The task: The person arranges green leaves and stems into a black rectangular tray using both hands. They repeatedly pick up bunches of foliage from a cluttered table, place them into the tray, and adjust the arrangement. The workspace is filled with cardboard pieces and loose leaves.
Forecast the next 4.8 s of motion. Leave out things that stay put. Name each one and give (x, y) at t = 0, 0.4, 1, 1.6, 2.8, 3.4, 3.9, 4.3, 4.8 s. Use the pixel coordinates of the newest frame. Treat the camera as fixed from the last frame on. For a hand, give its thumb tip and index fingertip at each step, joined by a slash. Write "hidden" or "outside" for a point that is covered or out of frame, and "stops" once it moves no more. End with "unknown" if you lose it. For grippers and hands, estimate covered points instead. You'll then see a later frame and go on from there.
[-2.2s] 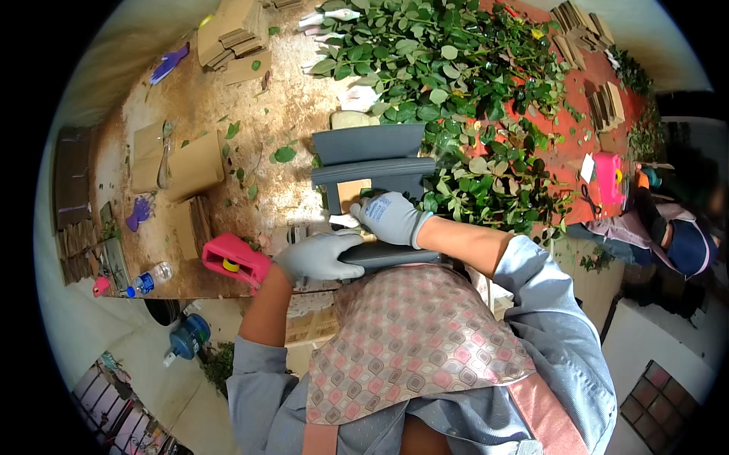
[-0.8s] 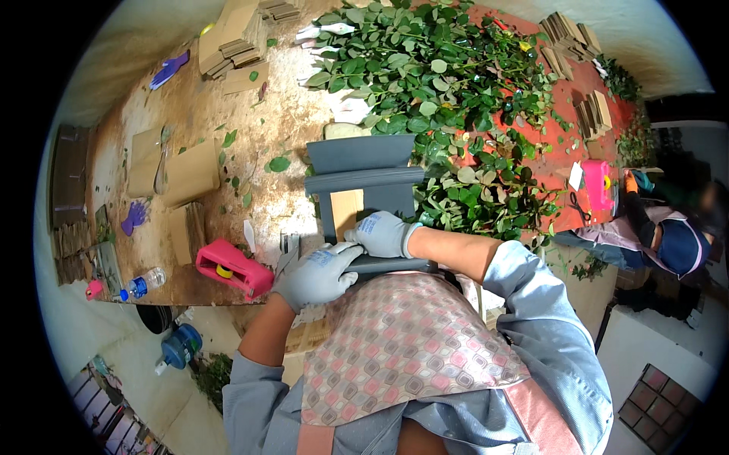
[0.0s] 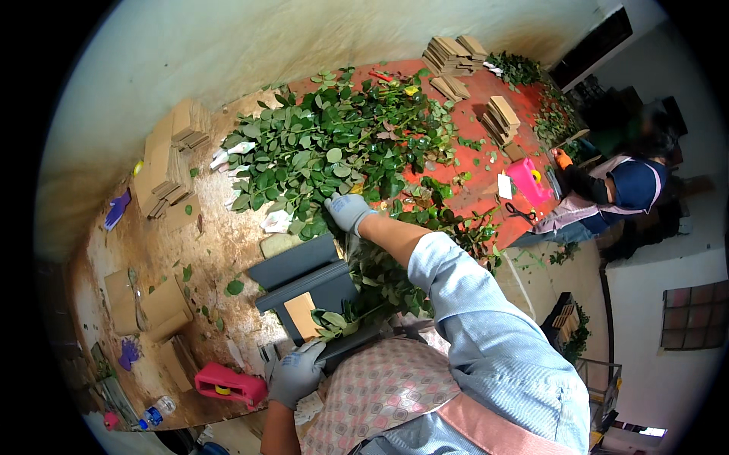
leafy rose stem: (347, 196) (363, 191) (372, 293) (372, 288) (375, 292) (375, 291) (375, 291) hidden hidden
leafy rose stem: hidden hidden (350, 193) (350, 193) (350, 193) (350, 193) (350, 193) (358, 199) (353, 209)
white bud sleeve: (273, 223) (277, 218) (297, 328) (296, 321) hidden (263, 351) stops
left hand: (322, 361)/(323, 344) (321, 356)/(322, 340) (324, 354)/(324, 339) (323, 357)/(325, 339) (317, 367)/(308, 341) (324, 363)/(319, 337) stops
right hand: (333, 210)/(331, 206) (340, 187)/(339, 184) (355, 304)/(354, 299) (314, 317)/(312, 311) (321, 325)/(318, 321) (298, 316)/(291, 306) (318, 187)/(316, 180) (334, 200)/(336, 196) (342, 220)/(328, 203)

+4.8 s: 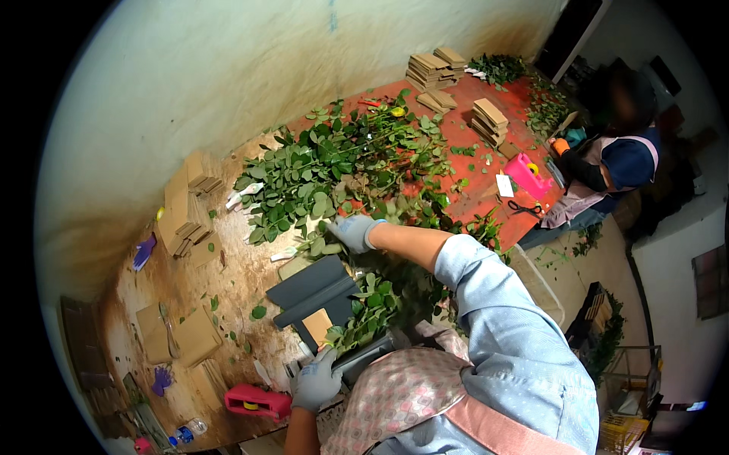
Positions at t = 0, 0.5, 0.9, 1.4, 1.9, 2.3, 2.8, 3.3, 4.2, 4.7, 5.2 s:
leafy rose stem: (355, 210) (350, 214) (322, 151) (340, 166) (339, 169) (357, 296) (369, 296) (376, 297) (379, 298) (387, 291) (387, 291)
white bud sleeve: hidden hidden (258, 203) (298, 260) (279, 228) (297, 349) (308, 340) (315, 340) (308, 347) stops
left hand: (338, 371)/(333, 351) (338, 372)/(335, 352) (340, 371)/(336, 352) (341, 368)/(337, 351) (342, 367)/(339, 350) (342, 368)/(338, 352) (344, 369)/(338, 353) (346, 370)/(336, 349) (332, 380)/(317, 353) (345, 374)/(328, 346) (346, 375)/(329, 346)
right hand: (348, 243)/(333, 229) (342, 231)/(338, 227) (320, 153)/(315, 147) (353, 181)/(338, 172) (352, 176)/(330, 163) (363, 300)/(347, 288) (368, 311)/(357, 299) (335, 333)/(328, 329) (334, 334)/(327, 331) (344, 330)/(335, 321) (375, 267)/(380, 258)

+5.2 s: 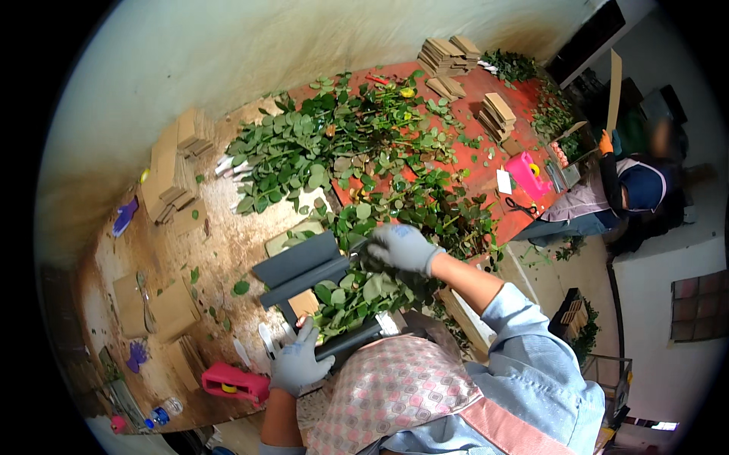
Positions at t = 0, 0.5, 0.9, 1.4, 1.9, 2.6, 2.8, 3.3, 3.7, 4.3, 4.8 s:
leafy rose stem: hidden (325, 141) (325, 145) (377, 274) (371, 270) (377, 278) (377, 278) (376, 276) (375, 275) (371, 281) hidden
leafy rose stem: hidden hidden hidden hidden hidden hidden hidden hidden hidden (314, 176) (314, 126)
white bud sleeve: hidden (242, 170) (237, 172) (291, 325) (290, 317) (297, 312) (300, 312) (264, 320) (238, 325) stops
left hand: (331, 360)/(314, 329) (332, 369)/(317, 332) (333, 367)/(317, 332) (334, 357)/(316, 336) (335, 356)/(318, 334) (301, 327)/(290, 307) (296, 320)/(292, 312) (263, 333)/(257, 328) (309, 340)/(313, 321) stops
right hand: (371, 249)/(376, 240) (315, 146)/(312, 136) (320, 156)/(320, 152) (371, 285)/(372, 281) (330, 318)/(323, 309) (315, 303)/(307, 298) (314, 302)/(307, 297) (312, 304)/(309, 299) (311, 311)/(305, 305) (298, 189)/(296, 183) (308, 136)/(308, 128)

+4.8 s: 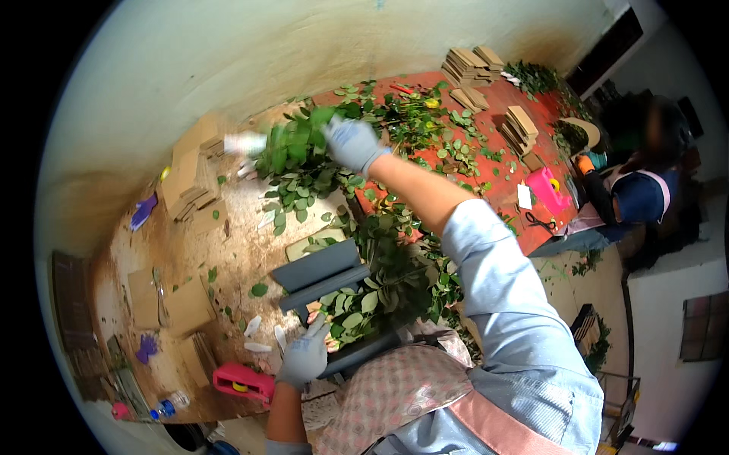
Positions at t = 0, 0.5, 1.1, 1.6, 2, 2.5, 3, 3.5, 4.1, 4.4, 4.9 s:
leafy rose stem: (339, 134) (379, 263) (382, 290) (389, 284) (387, 280) (389, 278) (392, 283) (407, 275) (389, 274) stops
leafy rose stem: (370, 227) (370, 227) (370, 227) (370, 227) (370, 227) (370, 227) (370, 227) (370, 227) (381, 224) (362, 183) (354, 191)
white bud sleeve: (244, 143) (279, 322) (308, 313) (305, 305) (305, 304) (263, 329) stops
left hand: (322, 345)/(327, 327) (325, 344)/(329, 325) (327, 341)/(325, 326) (302, 322)/(303, 310) (291, 316)/(291, 310) (325, 339)/(328, 320) (322, 338)/(326, 322) (321, 334)/(315, 310) (325, 334)/(320, 312) (329, 336)/(323, 315) (304, 348)/(300, 330)
right hand: (333, 144)/(333, 136) (382, 253)/(374, 242) (370, 306)/(369, 299) (327, 305)/(322, 298) (329, 302)/(321, 295) (325, 306)/(320, 298) (327, 310)/(321, 300) (398, 283)/(397, 275) (378, 227)/(377, 223) (366, 188)/(363, 182) (328, 256)/(335, 244)

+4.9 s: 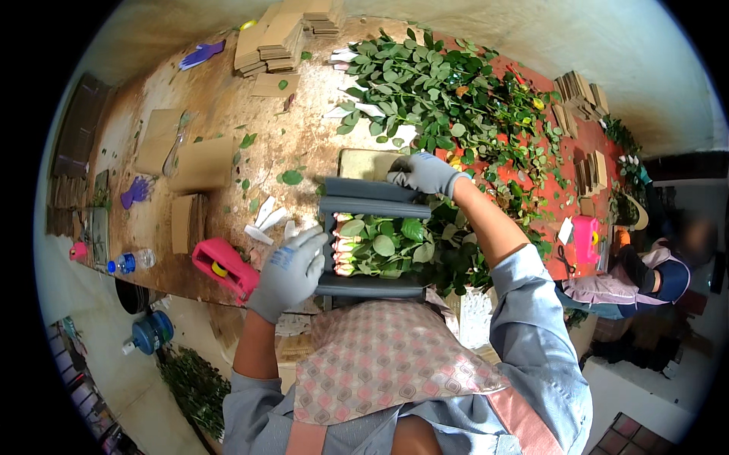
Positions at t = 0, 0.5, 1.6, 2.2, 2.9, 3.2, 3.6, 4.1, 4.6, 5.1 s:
dark gray corrugated wrapper: (375, 210) (351, 258) (369, 236) stops
white bud sleeve: (259, 234) (259, 234) (259, 234) (259, 234) (264, 227) (267, 224) (264, 307) hidden hidden hidden
white bud sleeve: (289, 231) (289, 231) (289, 231) hidden hidden (278, 224) (267, 310) hidden hidden hidden
white bud sleeve: (264, 210) (264, 210) (264, 210) (264, 210) (264, 210) (272, 219) (269, 308) hidden hidden hidden
white bud sleeve: (273, 218) (273, 218) (273, 218) (273, 218) (273, 218) (276, 220) (274, 315) hidden hidden hidden
left hand: (319, 257)/(325, 237) (314, 223)/(294, 182) (360, 296)/(352, 277) (300, 234)/(296, 232) (266, 239)/(257, 207) (264, 227)/(260, 213) (260, 310)/(263, 295) (282, 280)/(284, 267) (286, 283)/(287, 278) (193, 232)/(170, 217)
right hand: (388, 177)/(396, 171) (439, 172)/(438, 157) (357, 254)/(358, 245) (348, 269)/(353, 248) (347, 270)/(351, 250) (346, 270)/(351, 250) (346, 267)/(353, 247) (350, 263)/(357, 244) (350, 265)/(357, 244) (361, 258)/(365, 240)

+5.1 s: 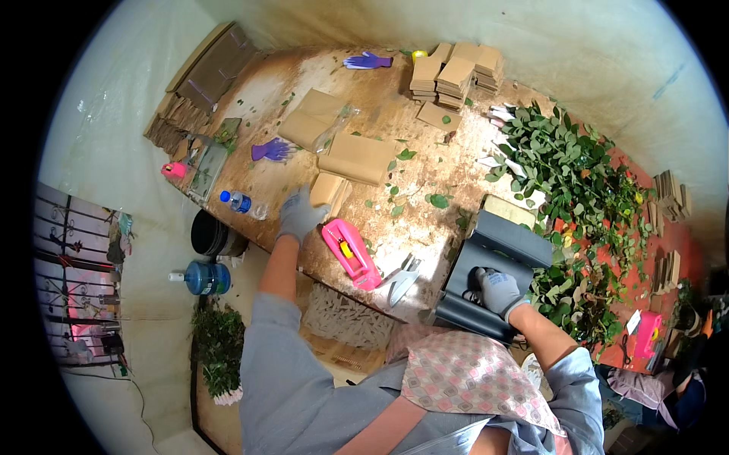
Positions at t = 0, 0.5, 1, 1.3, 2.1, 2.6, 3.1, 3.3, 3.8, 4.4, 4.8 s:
small brown cardboard piece: (323, 193) (323, 187) (441, 237) (471, 269) (474, 267) (475, 267) (485, 263) (488, 270) stops
leafy rose stem: (573, 210) (573, 210) (573, 210) (573, 210) (573, 210) (573, 210) (573, 210) (573, 210) (554, 217) (567, 212) (567, 212)
leafy rose stem: hidden hidden hidden hidden hidden hidden hidden hidden (560, 180) (551, 177) (596, 167)
left hand: (325, 210)/(307, 186) (327, 193)/(304, 179) (433, 237)/(431, 221) (466, 269)/(462, 268) (457, 305)/(460, 299) (458, 303)/(464, 300) (454, 305)/(462, 301) (451, 309)/(463, 301) stops
right hand: (474, 291)/(481, 278) (472, 293)/(482, 281) (463, 291)/(471, 274) (474, 289)/(475, 280) (479, 272)/(482, 270) (473, 269)/(472, 260) (469, 271)/(469, 257) (515, 206)/(519, 193) (536, 228)/(541, 222) (541, 176)/(540, 176) (591, 164)/(592, 158)

